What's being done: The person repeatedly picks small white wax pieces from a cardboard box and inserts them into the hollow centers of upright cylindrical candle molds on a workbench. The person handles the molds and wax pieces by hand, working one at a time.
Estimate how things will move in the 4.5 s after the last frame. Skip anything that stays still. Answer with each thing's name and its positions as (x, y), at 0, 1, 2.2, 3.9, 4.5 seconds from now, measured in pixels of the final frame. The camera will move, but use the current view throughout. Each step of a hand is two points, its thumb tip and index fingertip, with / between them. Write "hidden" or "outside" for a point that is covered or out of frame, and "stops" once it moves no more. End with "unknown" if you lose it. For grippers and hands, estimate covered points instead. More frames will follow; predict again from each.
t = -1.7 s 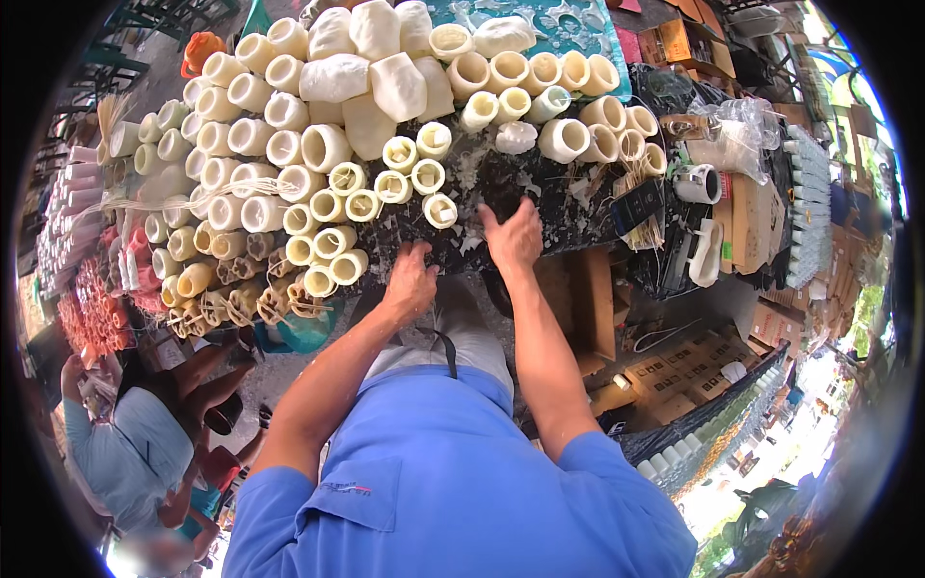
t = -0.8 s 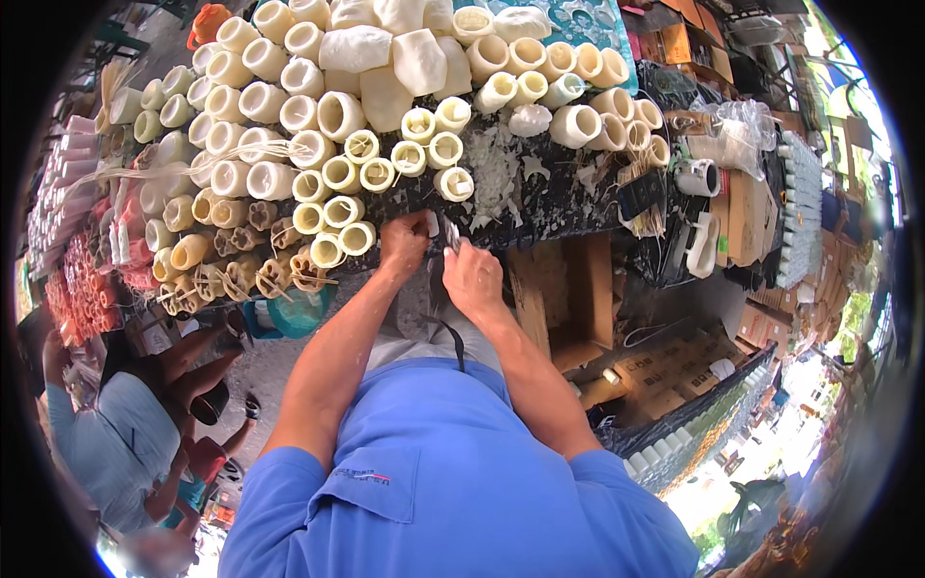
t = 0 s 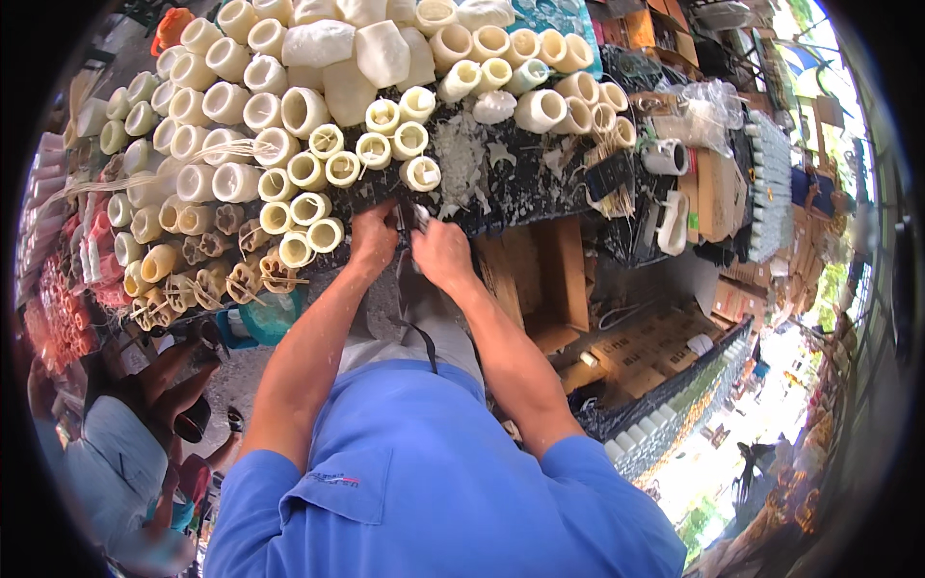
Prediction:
small white wax piece: (393, 218) (341, 289) (287, 177) hidden hidden
left hand: (391, 216)/(394, 199) (341, 264)/(348, 251) (283, 201)/(287, 161) (313, 229)/(314, 215) (322, 257)/(318, 242)
right hand: (415, 232)/(428, 235) (401, 219)/(408, 211) (323, 204)/(324, 183) (362, 222)/(361, 213) (363, 223)/(361, 205)

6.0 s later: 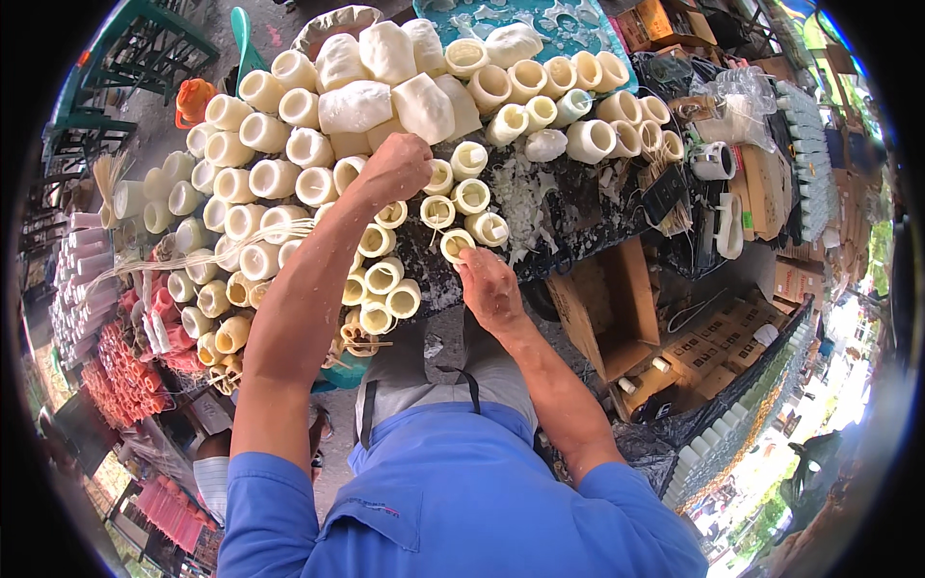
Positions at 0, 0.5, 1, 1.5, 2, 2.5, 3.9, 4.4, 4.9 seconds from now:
small white wax piece: hidden hidden hidden hidden hidden (509, 260) (488, 302) (462, 302) (429, 270)
left hand: (420, 166)/(424, 162) (420, 173)/(414, 173) (438, 285)/(422, 253) (452, 289)/(428, 257) (495, 314)/(483, 294) (505, 269)/(498, 257) (486, 295)/(482, 293) (436, 292)/(425, 288) (368, 265)/(369, 265)
right hand: (460, 266)/(463, 254) (459, 267)/(462, 246) (460, 270)/(461, 245) (524, 270)/(528, 258) (551, 199)/(546, 191) (535, 238)/(539, 222) (490, 301)/(482, 305) (465, 303)/(460, 300) (433, 279)/(438, 266)

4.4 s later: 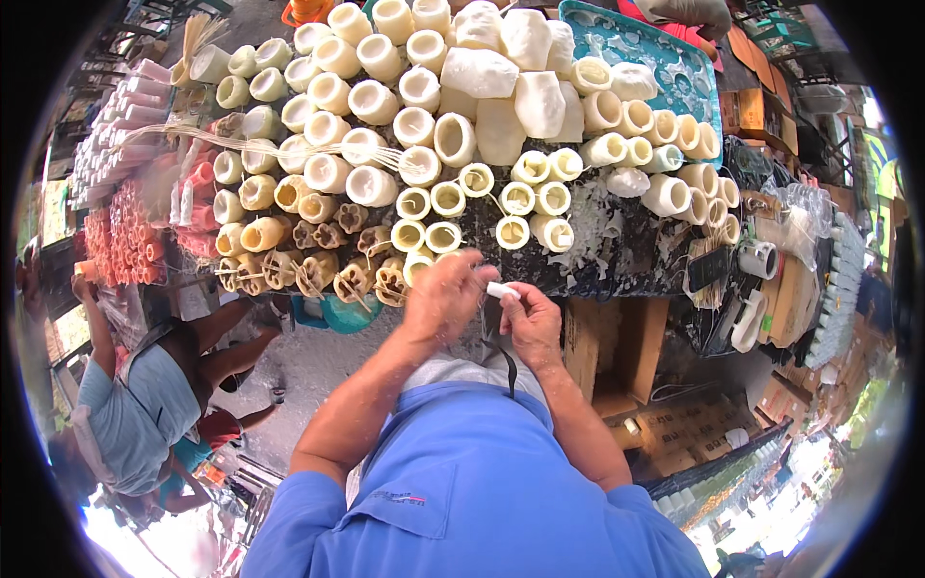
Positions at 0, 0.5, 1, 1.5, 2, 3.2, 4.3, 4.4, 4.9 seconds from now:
small white wax piece: (502, 290) (489, 248) (451, 212) hidden hidden hidden hidden hidden hidden
left hand: (487, 271)/(477, 263) (433, 219)/(433, 221) (437, 214)/(439, 208) (434, 211)/(433, 203) (530, 337)/(540, 319) (560, 329)/(566, 318) (571, 322)/(562, 297) (577, 320)/(561, 300) (582, 325)/(572, 307)
right hand: (504, 293)/(499, 288) (490, 258)/(499, 248) (454, 220)/(465, 205) (519, 320)/(523, 317) (600, 354)/(604, 356) (566, 294)/(569, 285) (573, 330)/(576, 342) (576, 331)/(580, 340) (574, 338)/(575, 340)

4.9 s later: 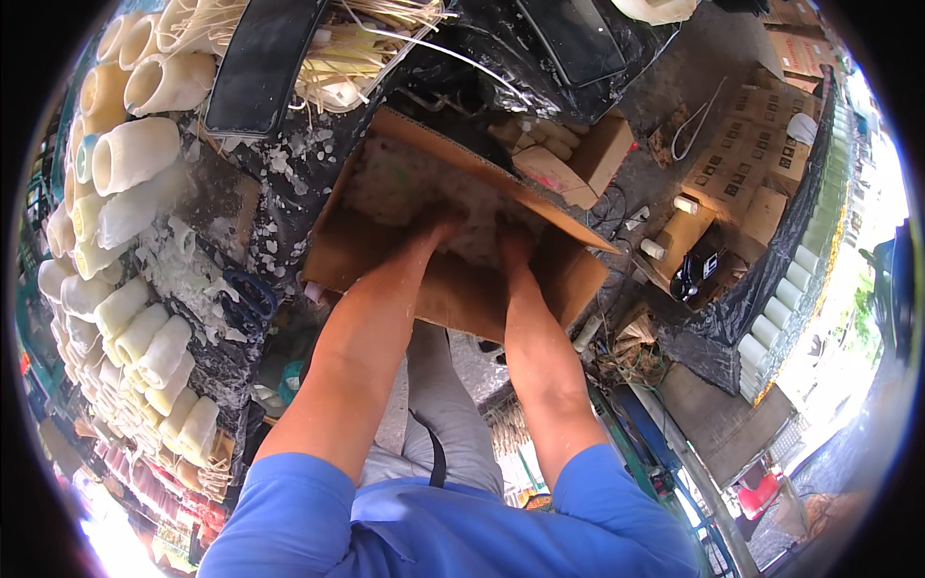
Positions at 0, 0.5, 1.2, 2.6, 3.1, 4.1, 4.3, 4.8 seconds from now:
metal scraper blade: (224, 205) (224, 205) (224, 205) (224, 205) (219, 174) (219, 383) (220, 379) (229, 382)
handful of white wax pieces: hidden hidden (282, 269) (191, 322) stops
left hand: (467, 209)/(444, 199) (482, 219)/(479, 219) (317, 289)/(315, 277) (250, 354)/(240, 333) (252, 346)/(241, 333) (253, 345)/(248, 332) (250, 344)/(245, 334) (244, 356)/(235, 343)
right hand: (489, 219)/(499, 216) (480, 222)/(483, 228) (338, 253)/(301, 258) (234, 331)/(237, 304) (242, 187)/(266, 136) (249, 370)/(262, 368) (251, 366)/(264, 364) (246, 361)/(261, 337)

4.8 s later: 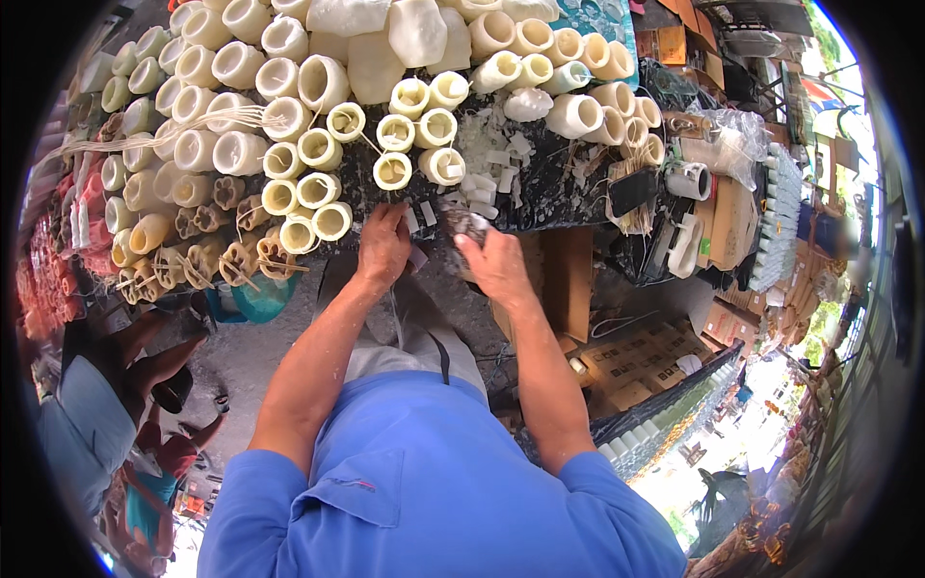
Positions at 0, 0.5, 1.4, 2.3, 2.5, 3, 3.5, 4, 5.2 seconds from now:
metal scraper blade: (464, 236) (522, 255) (417, 222) (484, 144) (484, 144) hidden hidden hidden hidden
small white wax piece: (410, 220) (410, 220) (397, 216) (413, 235) (415, 247) (408, 232) (334, 149) (327, 146) hidden
flat white wax piece: hidden (480, 188) (426, 213) stops
left hand: (403, 221)/(407, 207) (477, 221)/(486, 207) (394, 229)/(387, 203) (420, 235)/(408, 217) (418, 244)/(411, 241) (340, 156)/(324, 129) (317, 185)/(316, 173) (306, 160)/(305, 155) (295, 172)/(287, 154)
right hand: (460, 235)/(470, 233) (513, 259)/(516, 260) (411, 236)/(424, 238) (495, 202)/(515, 187) (410, 265)/(416, 239) (417, 238)/(411, 224) (356, 165)/(348, 145) (341, 157)/(341, 135) (424, 234)/(443, 221)

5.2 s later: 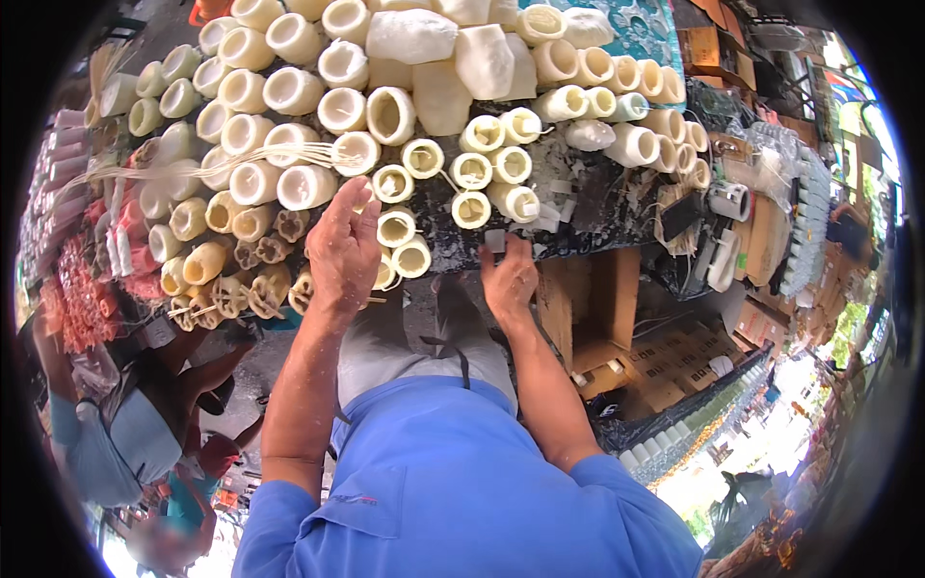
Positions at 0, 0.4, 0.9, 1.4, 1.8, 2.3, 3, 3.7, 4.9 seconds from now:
flat white wax piece: (494, 240) (493, 237) (411, 237) hidden hidden hidden hidden hidden hidden
small white wax piece: hidden hidden (485, 236) (489, 235) (471, 249) hidden hidden hidden hidden
left hand: (371, 205)/(361, 186) (403, 234)/(402, 220) (387, 248)/(386, 241) (384, 246)/(384, 238) (380, 242)/(382, 233) (391, 261)/(396, 251) (388, 266)/(390, 258) (380, 223)/(382, 218) (383, 227)/(384, 221)
right hand: (488, 252)/(505, 239) (488, 240)/(500, 229) (414, 243)/(418, 222) (489, 250)/(500, 240) (472, 262)/(481, 247) (408, 235)/(405, 210) (444, 271)/(445, 254) (532, 229)/(541, 219) (412, 238)/(402, 221)

